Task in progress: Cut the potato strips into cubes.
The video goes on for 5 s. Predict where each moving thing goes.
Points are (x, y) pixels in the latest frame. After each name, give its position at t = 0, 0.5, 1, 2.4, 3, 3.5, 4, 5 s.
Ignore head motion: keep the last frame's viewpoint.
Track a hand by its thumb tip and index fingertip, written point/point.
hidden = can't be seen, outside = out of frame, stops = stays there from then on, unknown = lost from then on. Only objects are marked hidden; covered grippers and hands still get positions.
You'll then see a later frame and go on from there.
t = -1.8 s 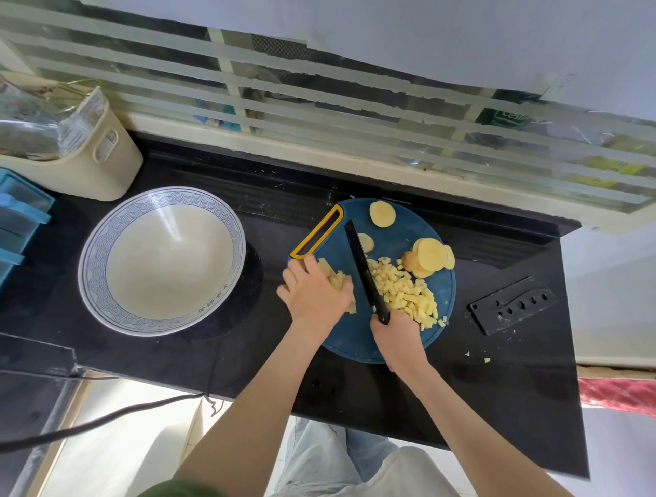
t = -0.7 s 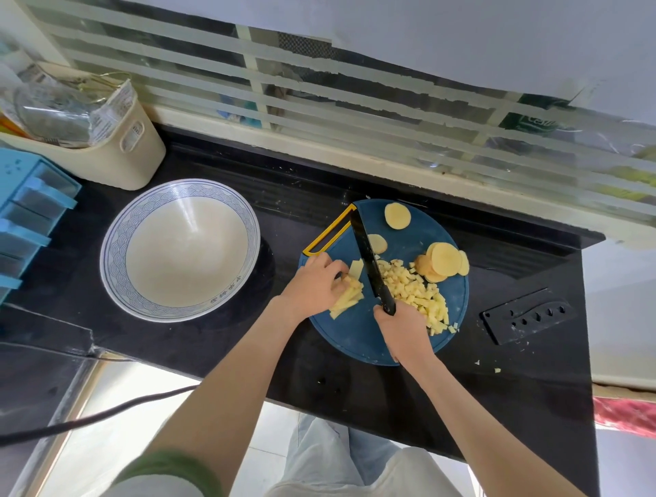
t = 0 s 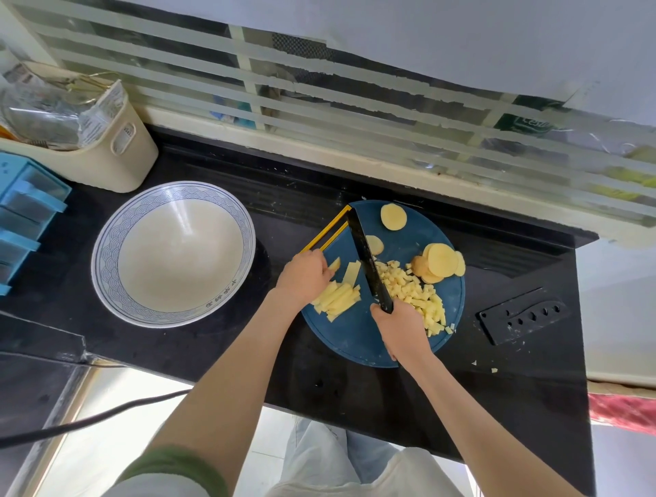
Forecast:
black kitchen knife: (368, 261) (359, 259) (354, 255) (385, 245) (364, 259) (360, 277) (353, 284) (365, 271)
left hand: (332, 264)/(323, 269) (314, 305)/(305, 291) (317, 281)/(318, 279) (357, 273)/(349, 266) (327, 251)/(321, 248) (348, 290)/(322, 265) (345, 309)/(334, 263) (341, 328)/(315, 263)
right hand: (373, 302)/(378, 316) (367, 300)/(372, 315) (360, 296)/(365, 311) (388, 287)/(388, 298) (378, 300)/(381, 316) (378, 315)/(380, 328) (369, 323)/(372, 337) (378, 312)/(378, 326)

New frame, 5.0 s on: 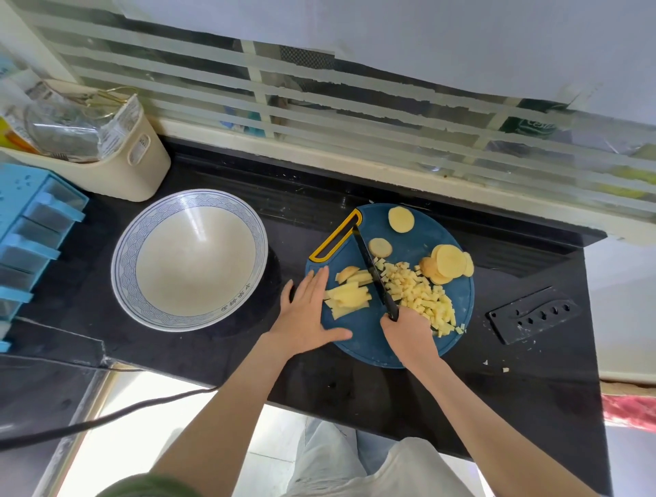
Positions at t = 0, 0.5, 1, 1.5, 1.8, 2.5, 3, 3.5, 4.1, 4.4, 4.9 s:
black kitchen knife: (374, 273) (369, 273) (365, 272) (360, 278) (359, 284) (361, 264) (355, 282) (353, 282) (351, 280) (358, 280) (363, 281)
left hand: (352, 329)/(325, 266) (344, 288)/(323, 263) (339, 272)/(348, 265) (342, 291)/(336, 263) (343, 291)/(338, 263) (342, 292)/(339, 263) (345, 293)/(335, 264) (342, 293)/(334, 264) (341, 292)/(334, 264) (334, 281)/(331, 264) (336, 266)/(334, 264)
right hand: (388, 314)/(389, 327) (382, 313)/(385, 327) (376, 313)/(380, 325) (374, 326)/(375, 338) (372, 330)/(374, 335) (371, 306)/(371, 319) (370, 330)/(370, 339) (366, 328)/(370, 331) (365, 325)/(368, 332) (372, 327)/(370, 337) (376, 330)/(374, 340)

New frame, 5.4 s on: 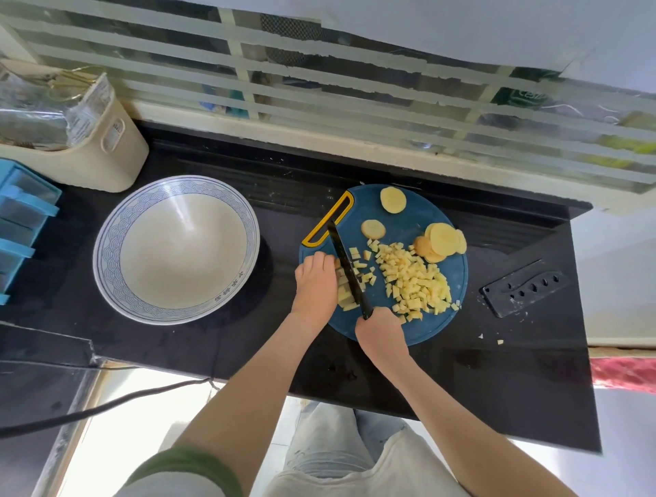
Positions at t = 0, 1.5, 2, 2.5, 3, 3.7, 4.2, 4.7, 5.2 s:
black kitchen knife: (348, 270) (358, 279) (351, 263) (369, 263) (355, 265) (392, 272) (409, 286) (414, 285) (424, 293)
left hand: (328, 269)/(331, 253) (349, 290)/(332, 257) (349, 291)/(333, 256) (353, 287)/(337, 255) (341, 266)/(336, 265) (379, 260)/(384, 263) (407, 260)/(412, 261) (421, 258)/(420, 254) (436, 267)/(440, 275)
right hand: (365, 316)/(367, 323) (372, 324)/(373, 333) (365, 307)/(370, 311) (382, 310)/(381, 320) (376, 309)/(379, 319) (424, 293)/(426, 292) (443, 306)/(447, 303) (450, 309)/(455, 303) (454, 309)/(456, 303)

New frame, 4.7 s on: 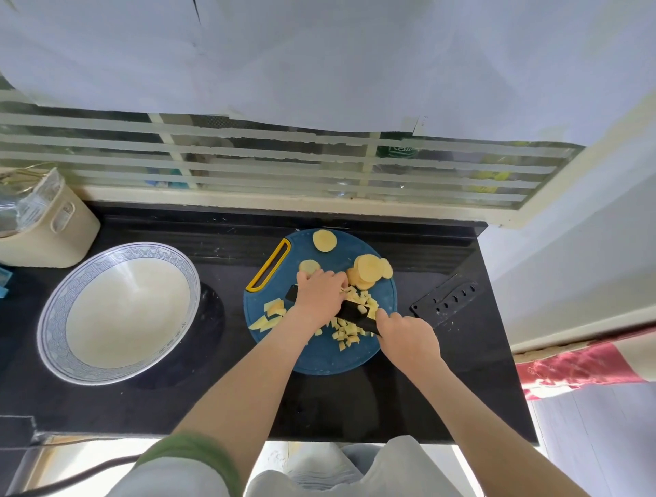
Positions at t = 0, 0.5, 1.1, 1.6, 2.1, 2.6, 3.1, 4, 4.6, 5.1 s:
black kitchen knife: (346, 312) (356, 317) (349, 311) (366, 314) (360, 310) (352, 294) (308, 300) (301, 317) (297, 310) (293, 308)
left hand: (347, 286)/(348, 283) (360, 292)/(367, 299) (325, 291)/(326, 296) (360, 291)/(361, 301) (317, 278)/(329, 278) (277, 275)/(285, 247) (289, 324)/(274, 287) (288, 330)/(266, 303) (269, 320)/(268, 308) (273, 308)/(269, 294)
right hand: (379, 328)/(383, 322) (382, 327)/(385, 321) (388, 325)/(392, 318) (392, 325)/(396, 318) (397, 326)/(402, 319) (389, 321)/(399, 319) (326, 341)/(330, 349) (315, 357)/(318, 368) (315, 348)/(318, 359) (312, 345)/(316, 355)

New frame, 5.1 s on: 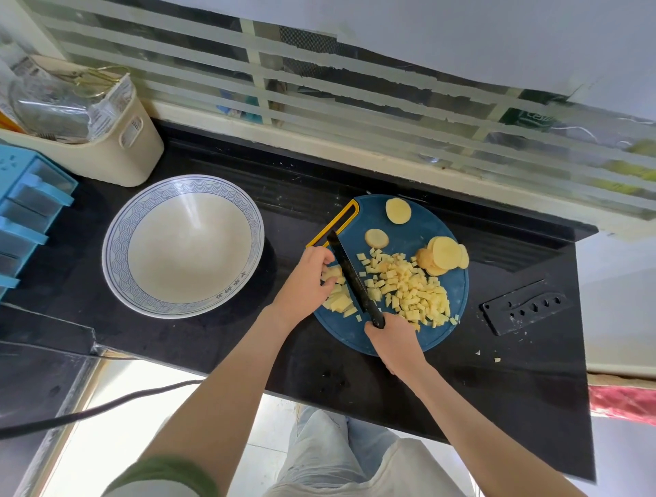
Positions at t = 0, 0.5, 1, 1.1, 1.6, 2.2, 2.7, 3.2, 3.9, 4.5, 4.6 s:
black kitchen knife: (355, 280) (360, 274) (347, 279) (346, 279) (345, 275) (345, 281) (343, 277) (363, 278) (367, 291) (379, 286) (374, 284)
bunch of potato strips: (337, 292) (331, 295) (321, 311) (318, 311) (316, 303) (315, 292) (320, 282) (331, 287) (347, 303) (352, 323) (345, 320)
left hand: (333, 276)/(332, 260) (322, 274)/(321, 258) (329, 289)/(319, 258) (327, 290)/(320, 257) (322, 275)/(320, 269) (321, 278)/(325, 269) (341, 296)/(325, 287) (343, 297)/(326, 283) (354, 302)/(338, 261) (332, 277)/(337, 259) (317, 263)/(322, 251)
right hand: (368, 322)/(372, 335) (373, 317)/(374, 330) (361, 326)/(361, 337) (361, 324)/(361, 336) (361, 320)/(360, 329) (360, 327)/(362, 335) (359, 323)/(363, 330) (381, 324)/(381, 335) (385, 343)/(391, 351) (391, 336)/(391, 345) (389, 332)/(391, 343)

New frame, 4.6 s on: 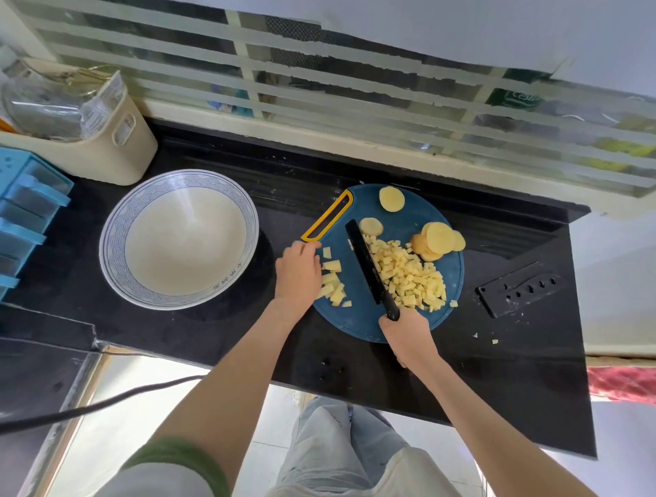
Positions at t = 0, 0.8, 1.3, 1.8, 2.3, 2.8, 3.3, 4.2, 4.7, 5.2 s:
black kitchen knife: (370, 271) (346, 272) (358, 266) (354, 264) (365, 268) (376, 264) (367, 259) (363, 267) (359, 264) (355, 263)
bunch of potato strips: (331, 284) (328, 283) (331, 281) (335, 282) (342, 283) (347, 271) (348, 274) (339, 272) stops
left hand: (313, 253)/(317, 241) (318, 291)/(313, 278) (324, 280)/(314, 270) (347, 304)/(330, 276) (360, 292)/(332, 248) (360, 276)/(340, 241) (357, 282)/(345, 252) (331, 286)/(314, 249) (340, 288)/(321, 250) (337, 275)/(327, 247)
right hand: (386, 318)/(388, 328) (370, 315)/(376, 322) (379, 310)/(383, 320) (368, 313)/(368, 324) (381, 311)/(379, 320) (391, 306)/(392, 314) (388, 304)/(392, 312) (382, 311)/(383, 321) (384, 306)/(386, 316) (375, 309)/(374, 318)

